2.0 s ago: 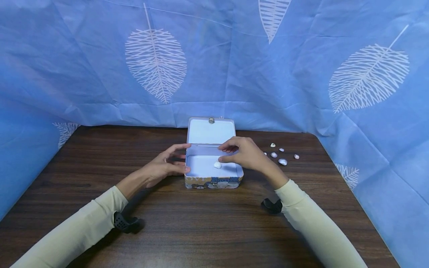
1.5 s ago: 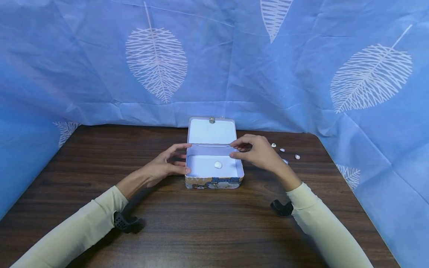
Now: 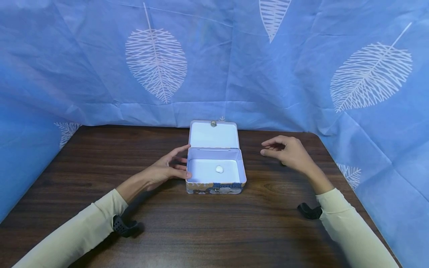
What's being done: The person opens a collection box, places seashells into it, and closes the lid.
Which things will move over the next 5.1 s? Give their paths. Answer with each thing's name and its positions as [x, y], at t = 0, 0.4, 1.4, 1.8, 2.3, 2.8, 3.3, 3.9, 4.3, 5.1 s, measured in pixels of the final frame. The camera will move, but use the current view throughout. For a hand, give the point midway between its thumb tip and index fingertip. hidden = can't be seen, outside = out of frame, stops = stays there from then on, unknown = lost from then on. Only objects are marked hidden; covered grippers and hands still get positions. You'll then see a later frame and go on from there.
large purple-rimmed seashell: [284, 161] [284, 161] [283, 161] [282, 160] [267, 151] [247, 147] [229, 151] [213, 173] stops
right hand: [267, 149] [279, 151] [288, 162] [286, 162] [272, 153] [252, 148] [234, 152] [227, 157] [234, 155] [260, 150]

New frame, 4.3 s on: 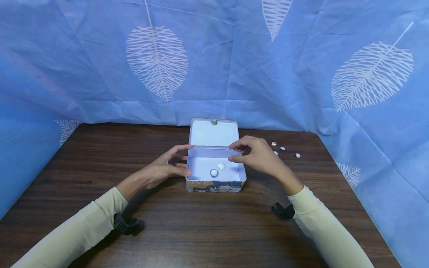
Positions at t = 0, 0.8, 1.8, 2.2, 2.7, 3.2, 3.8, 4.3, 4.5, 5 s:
small round white seashell: [298, 155] [298, 155] [298, 155] [298, 155] [298, 156] [298, 157] [295, 157] [282, 152] [275, 150] [258, 149]
right hand: [235, 154] [260, 149] [297, 149] [302, 152] [302, 156] [302, 158] [301, 158] [287, 151] [280, 149] [262, 148]

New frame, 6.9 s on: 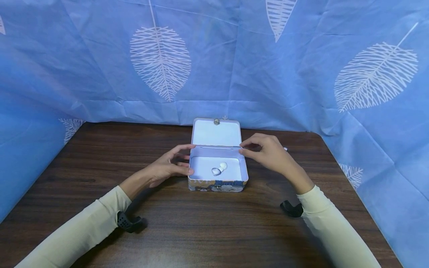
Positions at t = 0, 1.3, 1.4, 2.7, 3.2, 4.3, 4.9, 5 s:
medium lilac-white seashell: hidden [277, 154] [277, 154] [278, 152] [271, 150] [247, 150] [229, 149] [226, 149]
right hand: [245, 149] [283, 152] [283, 153] [282, 151] [275, 150] [251, 150] [234, 151] [231, 152]

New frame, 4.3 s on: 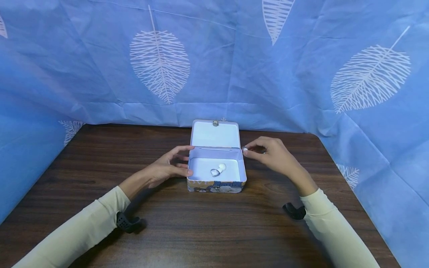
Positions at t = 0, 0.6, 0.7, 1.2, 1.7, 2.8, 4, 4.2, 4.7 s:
medium lilac-white seashell: [245, 150] [228, 150] [225, 150] [215, 165] stops
small white pointed seashell: hidden hidden hidden hidden hidden [265, 154] [263, 154] [260, 153] [253, 149]
right hand: [249, 151] [232, 152] [229, 153] [227, 152] [244, 149] [271, 153] [269, 155] [265, 155] [257, 152]

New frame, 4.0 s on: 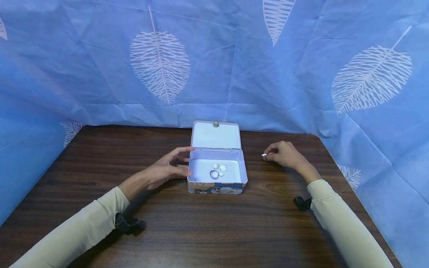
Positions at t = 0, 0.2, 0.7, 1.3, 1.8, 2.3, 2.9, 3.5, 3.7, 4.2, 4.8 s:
small white pointed seashell: [264, 155] [261, 154] [254, 150] [239, 149] [230, 164] stops
right hand: [269, 156] [266, 155] [258, 153] [244, 151] [239, 153] [251, 152] [278, 147] [288, 149] [289, 149] [289, 152] [287, 152]

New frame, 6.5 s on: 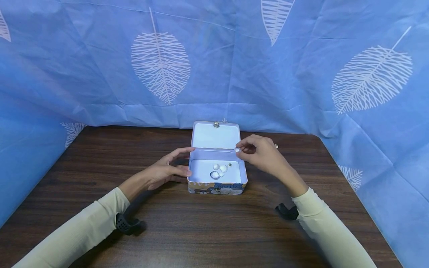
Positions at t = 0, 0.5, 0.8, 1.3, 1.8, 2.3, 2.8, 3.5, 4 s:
small lilac seashell: [237, 150] [227, 165] stops
right hand: [242, 151] [242, 151] [254, 142] [273, 137] [281, 144] [281, 147] [280, 150] [281, 149] [276, 147]

